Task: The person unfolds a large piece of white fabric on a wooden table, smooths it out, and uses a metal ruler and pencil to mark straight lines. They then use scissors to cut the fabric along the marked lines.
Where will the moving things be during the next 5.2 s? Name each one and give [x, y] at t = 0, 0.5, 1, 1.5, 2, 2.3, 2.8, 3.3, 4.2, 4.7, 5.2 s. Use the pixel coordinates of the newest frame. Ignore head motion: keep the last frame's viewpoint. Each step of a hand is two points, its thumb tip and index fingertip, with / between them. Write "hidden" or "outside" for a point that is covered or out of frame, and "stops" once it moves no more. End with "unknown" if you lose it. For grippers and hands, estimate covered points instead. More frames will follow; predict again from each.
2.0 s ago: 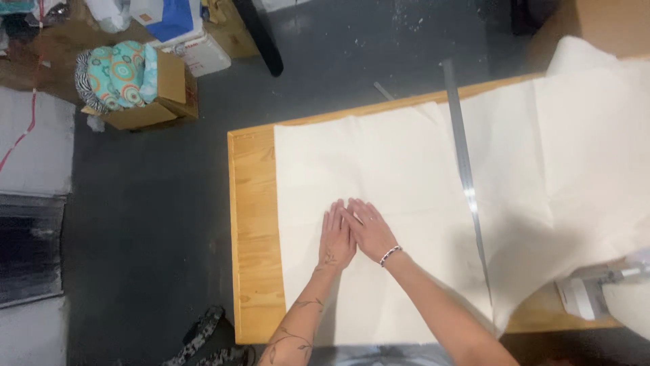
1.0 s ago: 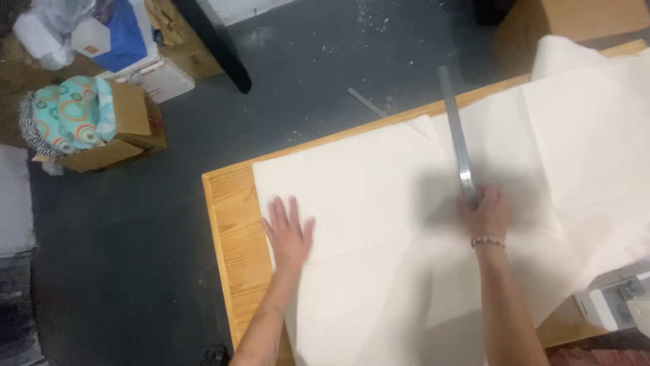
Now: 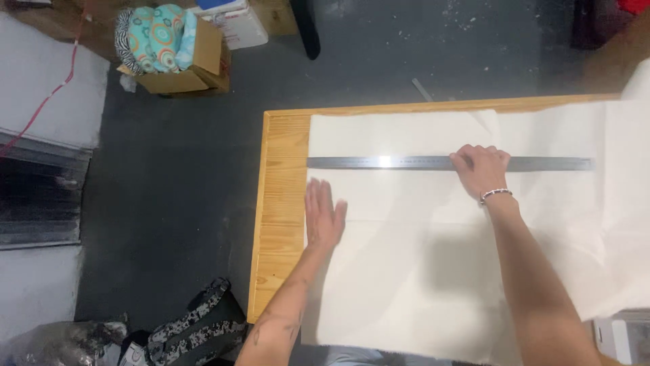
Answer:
large white fabric: [472, 219] [472, 219] [472, 219] [472, 219] [472, 219] [485, 221] [447, 221] [434, 216] [481, 235] [486, 232] [475, 228]
long metal ruler: [450, 163] [445, 164] [442, 165] [439, 165] [441, 164] [438, 166] [397, 167] [384, 167] stops
left hand: [344, 204]/[326, 183] [346, 186]/[324, 166] [345, 186]/[323, 166] [346, 187]/[323, 166] [343, 185]/[323, 166] [314, 186]/[302, 185] [276, 188]/[274, 197] [288, 230]/[272, 211] [370, 248]/[361, 218] [432, 260]/[424, 223] [430, 265]/[427, 232]
right hand: [452, 154]/[457, 159] [441, 162]/[452, 162] [438, 162]/[456, 158] [422, 190]/[439, 168] [421, 190]/[439, 169] [424, 192]/[438, 168] [384, 196]/[395, 172] [497, 256]/[503, 249] [545, 345]/[576, 353] [456, 175]/[455, 163] [442, 130]/[447, 113]

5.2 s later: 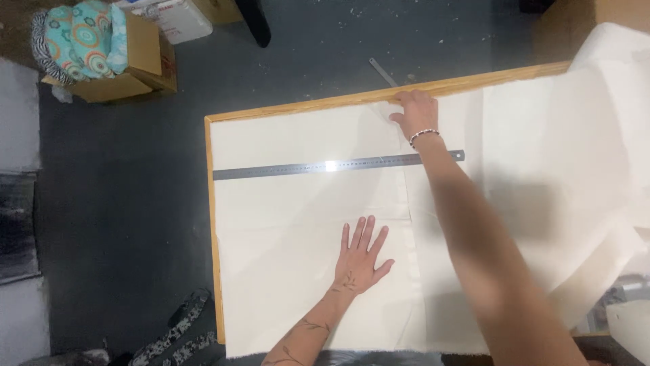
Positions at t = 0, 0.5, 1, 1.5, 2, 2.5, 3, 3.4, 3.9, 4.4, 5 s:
large white fabric: [437, 213] [427, 211] [416, 206] stops
long metal ruler: [340, 166] [340, 166] [340, 166] [340, 166] [340, 166] [344, 162] [340, 199] [357, 274] [356, 269] [352, 264] [348, 263]
left hand: [393, 261]/[387, 228] [393, 269]/[391, 232] [331, 211]/[332, 192] [278, 235]/[260, 211] [314, 341]/[322, 323] [266, 296]/[239, 285] [260, 315]/[230, 305] [261, 311]/[228, 303] [264, 299]/[232, 293] stops
right hand: [394, 117]/[398, 98] [388, 106]/[393, 103] [350, 178]/[348, 160] [391, 220]/[413, 194] [381, 283]/[381, 259] [380, 170]/[382, 152] [381, 206]/[383, 198] [379, 287]/[390, 272] [386, 280]/[392, 266] [424, 273]/[428, 260] [432, 275]/[437, 263]

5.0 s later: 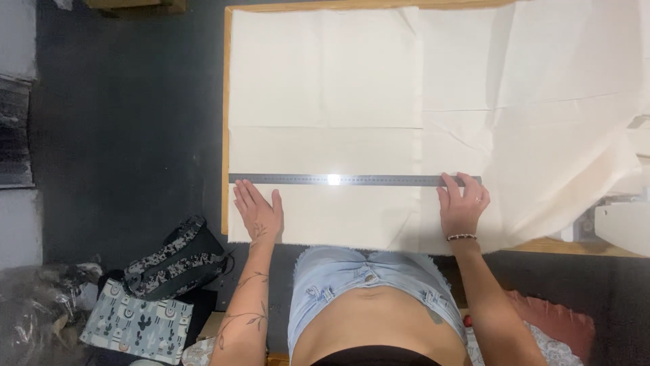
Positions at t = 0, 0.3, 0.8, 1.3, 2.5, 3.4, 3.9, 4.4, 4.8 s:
large white fabric: [437, 127] [437, 127] [437, 127] [437, 127] [437, 127] [437, 127] [437, 127] [437, 127] [443, 113]
long metal ruler: [354, 180] [355, 181] [359, 182] [361, 177] [374, 135] stops
left hand: [276, 192]/[245, 182] [276, 192]/[246, 182] [326, 203]/[312, 177] [370, 224]/[369, 212] [353, 257]/[329, 256] unknown
right hand: [437, 186]/[444, 175] [436, 187]/[444, 177] [422, 189]/[430, 177] [421, 183]/[426, 180] [441, 293]/[447, 289] outside outside outside outside

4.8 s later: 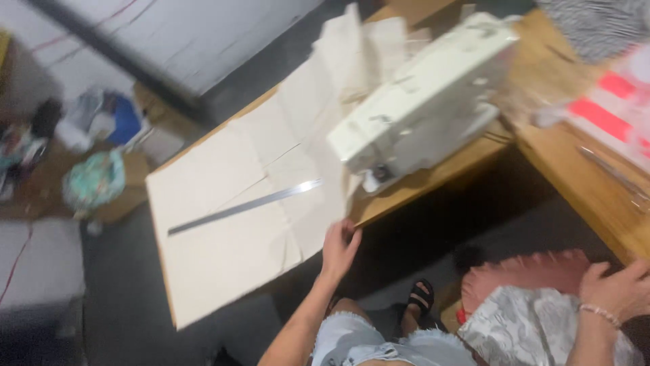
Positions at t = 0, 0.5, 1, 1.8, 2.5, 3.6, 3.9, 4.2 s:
large white fabric: [279, 163] [282, 162] [282, 166] [267, 154] [271, 162] [264, 177] stops
orange and white pencil: hidden hidden hidden hidden hidden [299, 172] [260, 198] [256, 196]
left hand: [363, 233]/[355, 231] [260, 186]/[262, 172] [270, 220]/[275, 216] [298, 134]/[282, 86] [275, 111]/[269, 97] [206, 265]/[191, 252] [200, 260]/[191, 251] [197, 257]/[185, 246]
right hand: [602, 267]/[626, 257] [370, 255]/[365, 251] [314, 145]/[342, 153] [290, 153]/[293, 151] [326, 142]/[331, 147] [291, 174]/[309, 173] [263, 210]/[264, 198] [258, 210]/[260, 196]

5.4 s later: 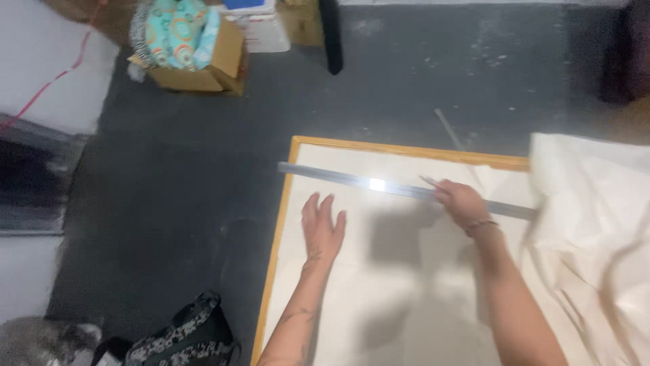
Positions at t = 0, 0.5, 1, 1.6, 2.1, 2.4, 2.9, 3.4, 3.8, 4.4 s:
long metal ruler: [416, 192] [398, 186] [429, 191] [410, 184] [408, 185] [410, 186] [415, 185] [434, 185] stops
orange and white pencil: [436, 185] [450, 188] [464, 191] [459, 199] [457, 199] [456, 199] [452, 198] [523, 189] [539, 189] [526, 193]
left hand: [341, 213]/[331, 198] [343, 197]/[318, 177] [351, 201]/[342, 180] [343, 197]/[321, 176] [342, 196]/[315, 176] [342, 196]/[315, 176] [344, 198]/[318, 176] [348, 199]/[324, 174] stops
right hand: [434, 194]/[434, 190] [419, 197]/[422, 191] [467, 204]/[467, 193] [464, 200]/[452, 186] [467, 204]/[450, 188] [464, 202]/[448, 188] [462, 202]/[450, 188] [519, 177]/[514, 165] [499, 186]/[506, 187] [489, 193]/[493, 190]

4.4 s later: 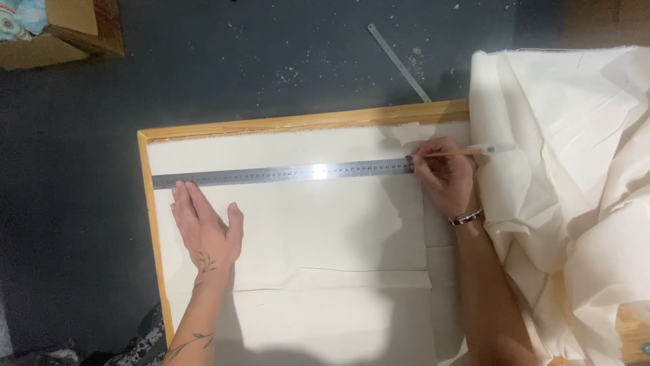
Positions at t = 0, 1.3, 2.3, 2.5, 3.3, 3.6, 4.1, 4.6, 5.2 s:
long metal ruler: [335, 170] [320, 185] [315, 338] [333, 323] [320, 320] [321, 316] [322, 317] [326, 313] [328, 323]
orange and white pencil: [460, 153] [438, 165] [410, 364] [424, 341] [405, 360] [409, 357] [405, 355] [400, 357] outside
left hand: [234, 206]/[190, 183] [206, 194]/[199, 190] [220, 342]/[206, 352] [243, 331]/[224, 339] [225, 351]/[191, 328] [225, 348]/[190, 327] [224, 348]/[188, 326] [231, 340]/[191, 325] [232, 342]/[194, 321]
right hand: [416, 159]/[419, 155] [416, 175]/[406, 175] [406, 318]/[402, 310] [430, 310]/[429, 301] [405, 328]/[402, 317] [409, 323]/[404, 314] [407, 322]/[400, 315] [403, 326]/[397, 315] [448, 351]/[440, 338]

